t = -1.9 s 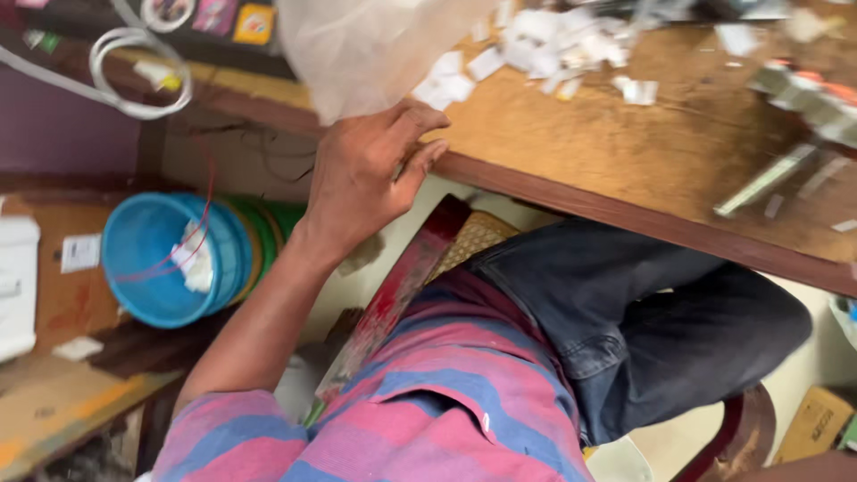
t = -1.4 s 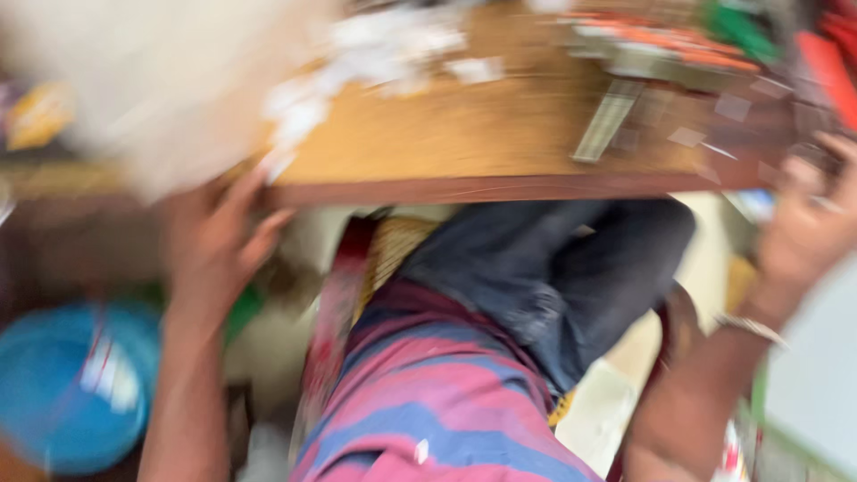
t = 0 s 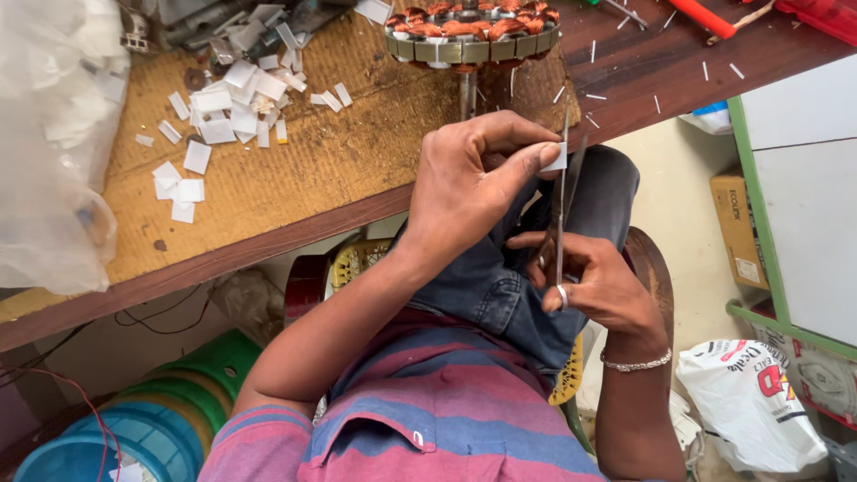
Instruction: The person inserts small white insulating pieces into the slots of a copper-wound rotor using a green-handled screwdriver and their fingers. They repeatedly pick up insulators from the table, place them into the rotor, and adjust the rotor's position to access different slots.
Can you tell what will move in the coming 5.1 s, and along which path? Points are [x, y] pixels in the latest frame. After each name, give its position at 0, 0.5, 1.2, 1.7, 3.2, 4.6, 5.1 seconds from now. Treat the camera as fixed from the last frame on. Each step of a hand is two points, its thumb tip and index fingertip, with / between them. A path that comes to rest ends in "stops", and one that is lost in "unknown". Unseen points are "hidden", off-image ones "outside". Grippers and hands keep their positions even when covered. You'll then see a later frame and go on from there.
steel scissors: [560, 221] [544, 217] [582, 205] [541, 220] outside outside outside
small white insulating piece: [553, 157] [531, 156] [532, 161] [540, 158] [474, 180] [482, 178] [514, 190]
left hand: [545, 151]/[549, 138] [527, 149]/[527, 143] [522, 167]/[528, 137] [533, 152]/[533, 136] [461, 184]/[460, 178] [472, 178]/[463, 175] [495, 189]/[494, 181]
right hand: [540, 308]/[515, 249] [532, 300]/[513, 254] [538, 299]/[527, 237] [514, 322]/[496, 262] [717, 64]/[721, 37] [486, 175]/[496, 162] [516, 210]/[519, 154]

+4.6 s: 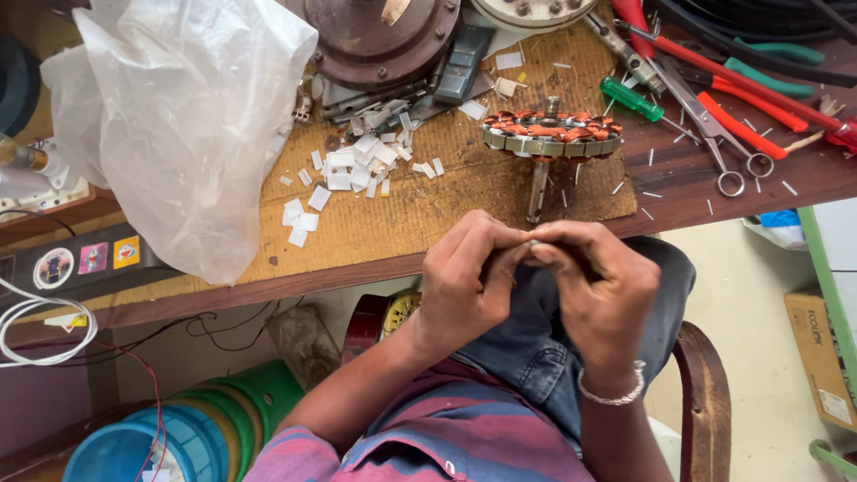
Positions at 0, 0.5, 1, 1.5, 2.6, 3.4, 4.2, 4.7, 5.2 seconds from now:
small white insulating piece: [532, 242] [558, 254] [550, 250] [577, 276] [544, 266] [531, 267] [563, 263] [622, 240] [595, 185]
left hand: [523, 241]/[517, 237] [542, 252]/[542, 244] [535, 258]/[534, 244] [564, 285]/[562, 275] [527, 289]/[524, 273] [533, 294]/[518, 280] [506, 263]/[508, 244] [503, 244]/[512, 209] [569, 166]/[598, 78]
right hand: [535, 241]/[545, 231] [559, 269]/[565, 227] [549, 246]/[567, 245] [579, 273]/[602, 272] [544, 263]/[565, 243] [553, 260]/[544, 252] [566, 257]/[565, 251] [628, 233]/[628, 233] [600, 177]/[611, 175]

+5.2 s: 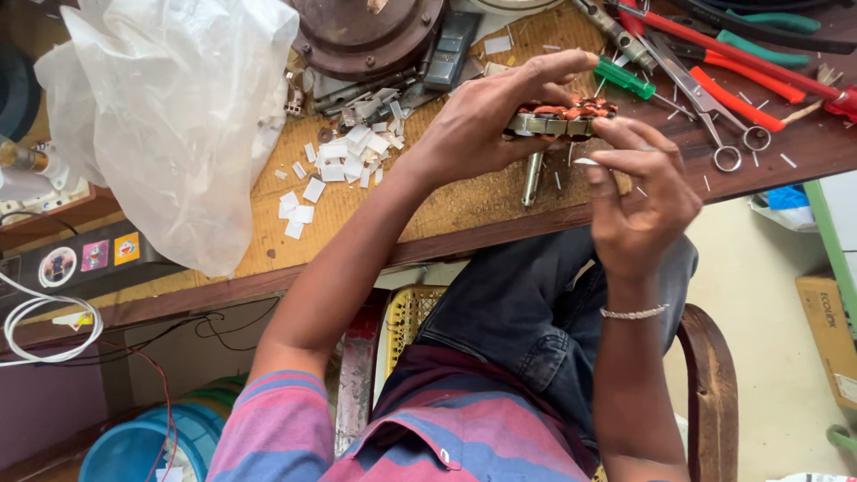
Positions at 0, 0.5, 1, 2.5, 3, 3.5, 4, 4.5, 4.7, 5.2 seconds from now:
copper-wound rotor with shaft: [556, 120] [557, 88] [538, 83] [535, 84] [547, 84] [545, 90] [540, 93] [546, 90] [542, 89] [524, 88]
small white insulating piece: [587, 162] [603, 99] [582, 87] [567, 85] [562, 84] [562, 90] [560, 92] [565, 89] [558, 105] [540, 143]
left hand: [562, 146]/[588, 54] [569, 122]/[586, 42] [571, 103]/[572, 50] [564, 100]/[574, 50] [567, 98]/[576, 53] [570, 101]/[576, 56] [571, 96]/[574, 53] [575, 100]/[566, 70] [563, 94]/[574, 56] [551, 97]/[569, 53]
right hand: [591, 154]/[602, 152] [610, 93]/[626, 89] [590, 79]/[596, 74] [586, 85]/[575, 82] [578, 81]/[573, 73] [590, 93]/[573, 95] [573, 93]/[559, 95] [571, 85]/[563, 89] [562, 89]/[552, 85] [560, 86]/[549, 81]

